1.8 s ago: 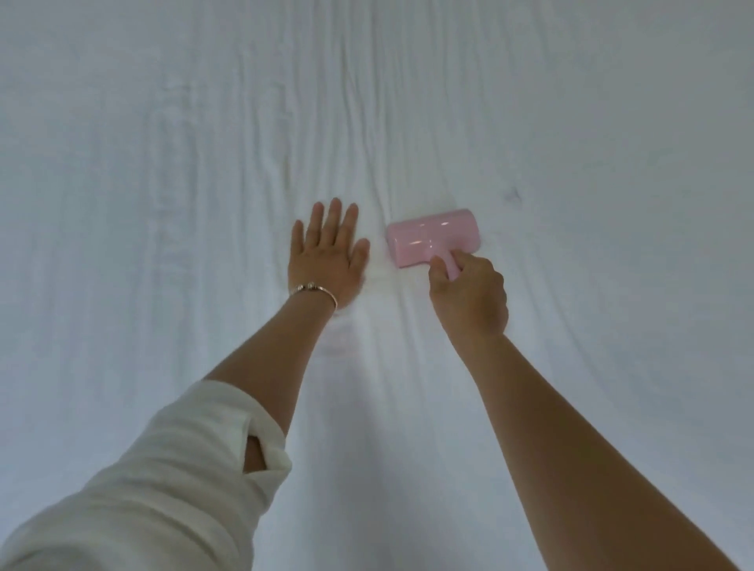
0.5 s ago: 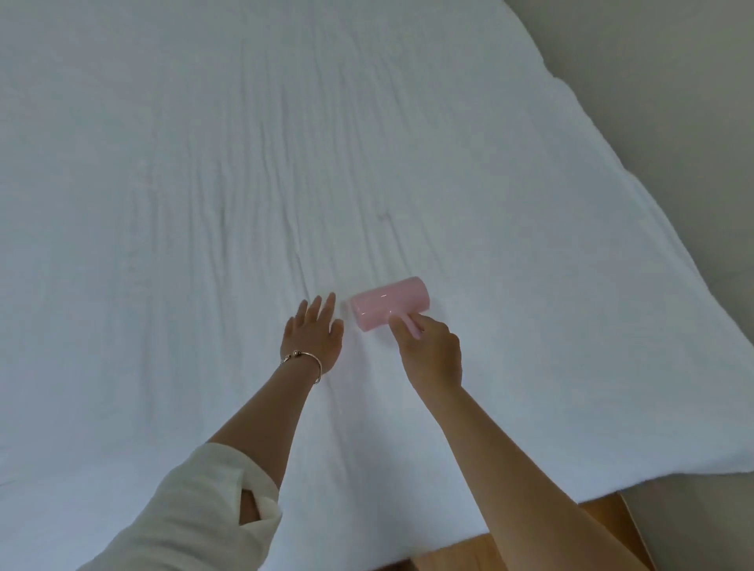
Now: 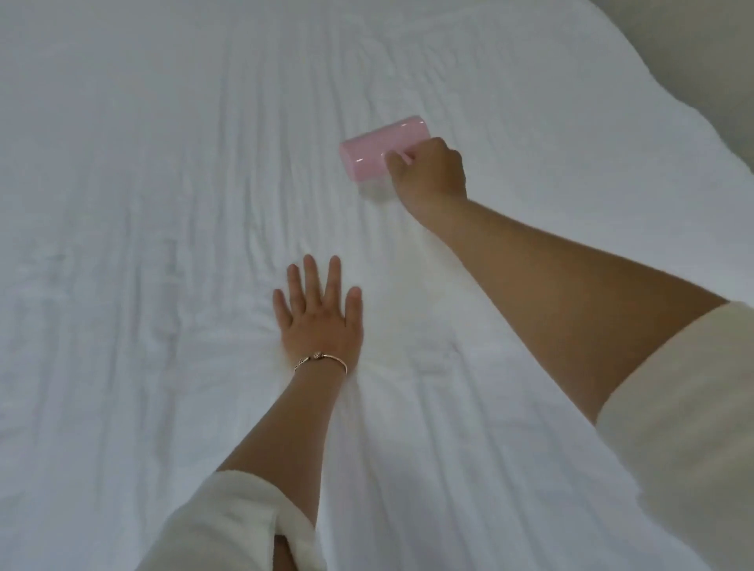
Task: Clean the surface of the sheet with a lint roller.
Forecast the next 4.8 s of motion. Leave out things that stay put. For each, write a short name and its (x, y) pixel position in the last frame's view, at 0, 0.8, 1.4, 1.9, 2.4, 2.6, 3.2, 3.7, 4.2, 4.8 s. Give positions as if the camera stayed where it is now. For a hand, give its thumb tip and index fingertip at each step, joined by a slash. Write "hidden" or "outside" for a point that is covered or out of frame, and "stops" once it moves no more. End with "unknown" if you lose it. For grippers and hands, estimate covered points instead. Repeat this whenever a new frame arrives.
pink lint roller: (386, 150) (466, 368) outside outside outside (471, 310) (465, 382) outside outside outside
left hand: (352, 292)/(330, 257) (395, 403)/(384, 356) outside outside outside/(403, 509) (401, 447)/(375, 394) (400, 436)/(372, 388) outside outside outside
right hand: (392, 149)/(399, 170) (480, 387)/(481, 396) outside outside outside (491, 331)/(482, 352) (482, 417)/(489, 437) outside outside outside

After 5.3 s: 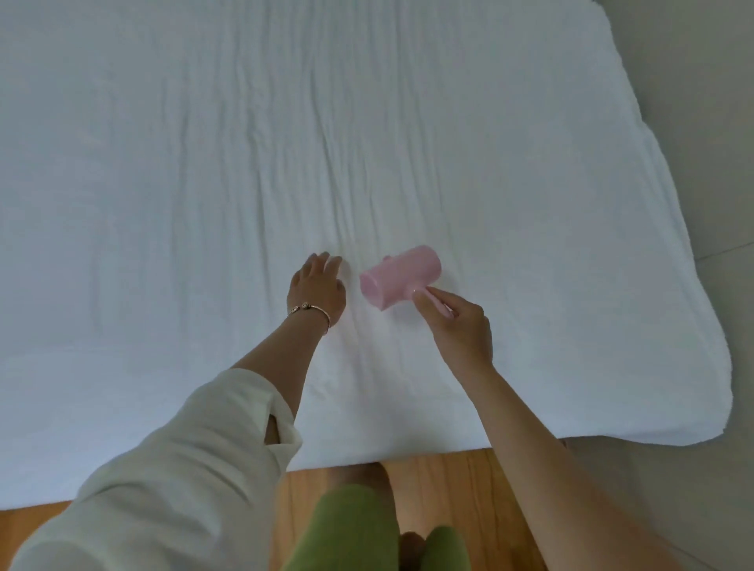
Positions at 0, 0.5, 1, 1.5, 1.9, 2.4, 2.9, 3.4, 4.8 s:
pink lint roller: (403, 279) (403, 363) (489, 420) (470, 422) (487, 394) (425, 125) (393, 19) (428, 115) (555, 316)
left hand: (335, 279)/(337, 254) (345, 336)/(337, 305) (354, 395)/(354, 359) (363, 439)/(353, 377) (334, 385)/(350, 345) (367, 141)/(357, 120) (380, 114)/(363, 89) (381, 117)/(364, 92) (450, 319)/(450, 289)
right hand: (419, 294)/(416, 294) (420, 386)/(420, 367) (515, 443)/(512, 426) (493, 435)/(487, 420) (516, 411)/(510, 394) (438, 134)/(437, 156) (398, 24)/(406, 25) (430, 131)/(437, 127) (567, 345)/(569, 342)

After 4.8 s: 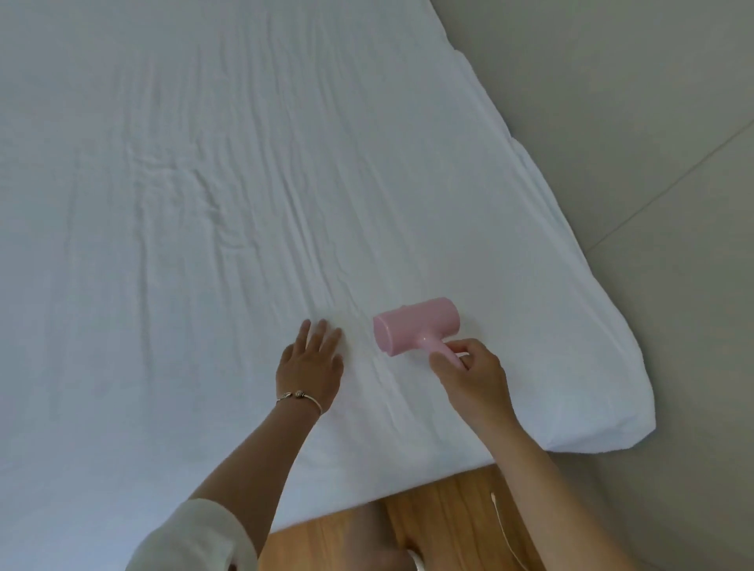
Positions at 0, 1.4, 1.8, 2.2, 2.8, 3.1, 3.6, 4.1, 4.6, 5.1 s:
pink lint roller: (418, 328) (388, 176) (473, 348) (533, 425) (474, 144) (433, 81) (457, 136) (565, 311) (645, 463) (630, 513)
left hand: (338, 350)/(337, 320) (353, 200)/(341, 180) (426, 358)/(414, 332) (460, 426)/(447, 390) (421, 168)/(412, 155) (426, 160)/(415, 139) (424, 161)/(413, 142) (516, 296)/(507, 267) (556, 421)/(542, 382) outside/(578, 448)
right hand: (433, 356)/(438, 353) (393, 190)/(397, 194) (483, 373)/(484, 372) (549, 447)/(549, 455) (485, 151)/(488, 162) (440, 82)/(443, 92) (468, 145)/(471, 153) (580, 332)/(580, 337) (671, 489)/(665, 497) outside/(685, 561)

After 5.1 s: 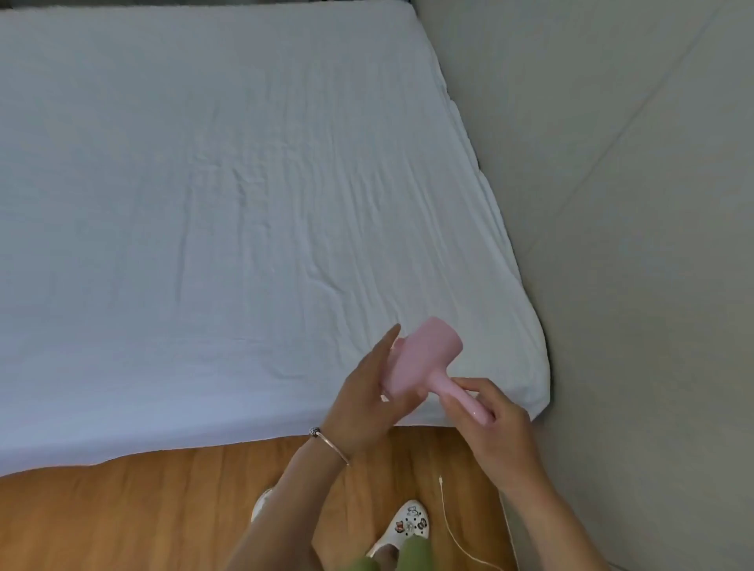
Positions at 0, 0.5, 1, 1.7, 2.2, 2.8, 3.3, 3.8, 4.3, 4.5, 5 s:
pink lint roller: (424, 361) outside outside hidden outside outside outside outside outside outside outside
left hand: (431, 390)/(405, 327) outside outside outside outside outside outside outside outside outside outside
right hand: (445, 399)/(450, 391) outside outside outside outside outside outside outside outside outside outside

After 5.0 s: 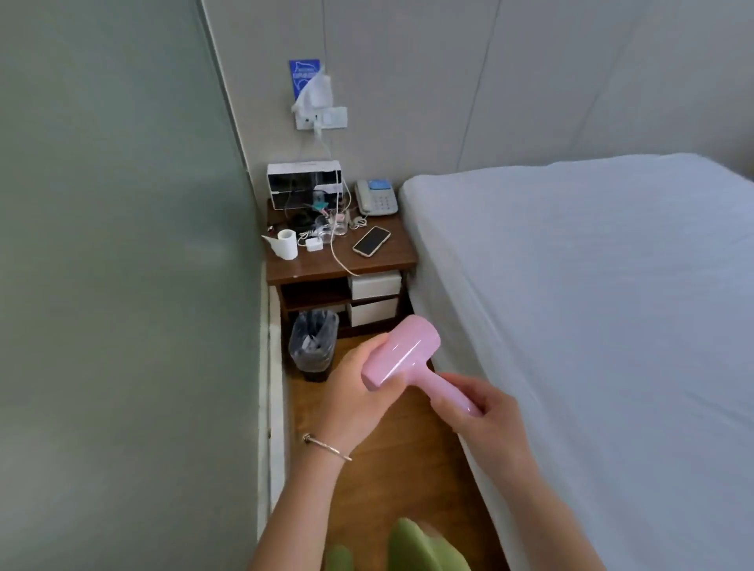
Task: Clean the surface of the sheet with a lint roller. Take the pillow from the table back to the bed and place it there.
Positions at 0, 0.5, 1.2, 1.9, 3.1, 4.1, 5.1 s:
pink lint roller: (404, 356) (404, 176) (398, 186) (393, 188) (449, 182) hidden hidden
black smartphone in a light case: (371, 241) (371, 241) (373, 229) (362, 224) (428, 188) hidden hidden
left hand: (411, 371)/(389, 328) (406, 246)/(397, 232) (380, 246)/(382, 226) (375, 240)/(374, 224) (550, 245)/(556, 242) unknown
right hand: (433, 399)/(435, 378) (414, 258)/(417, 254) (401, 246)/(405, 242) (389, 242)/(396, 242) (553, 283)/(565, 288) unknown

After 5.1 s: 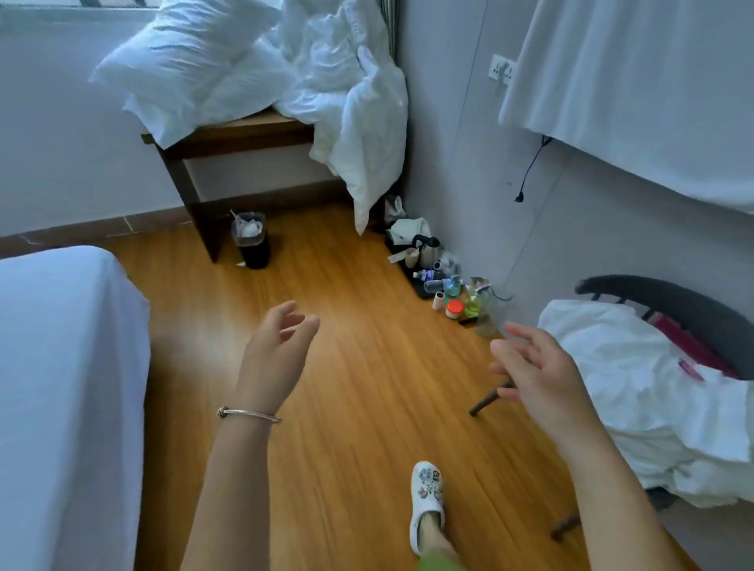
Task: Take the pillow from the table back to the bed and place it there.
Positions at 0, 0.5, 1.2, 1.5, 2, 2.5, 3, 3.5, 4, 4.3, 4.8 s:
white pillow: (183, 53) (183, 53) (183, 53) (183, 53) (185, 41) (131, 8) outside outside outside outside hidden
left hand: (312, 312)/(299, 292) (226, 125)/(212, 122) (178, 21)/(170, 20) (167, 13)/(159, 12) (172, 26)/(164, 22) outside outside outside outside outside (55, 60)/(55, 60)
right hand: (493, 338)/(501, 318) (329, 110)/(331, 107) (236, 34)/(244, 29) (208, 18)/(224, 15) (191, 36)/(217, 26) outside outside outside outside outside (95, 59)/(95, 58)

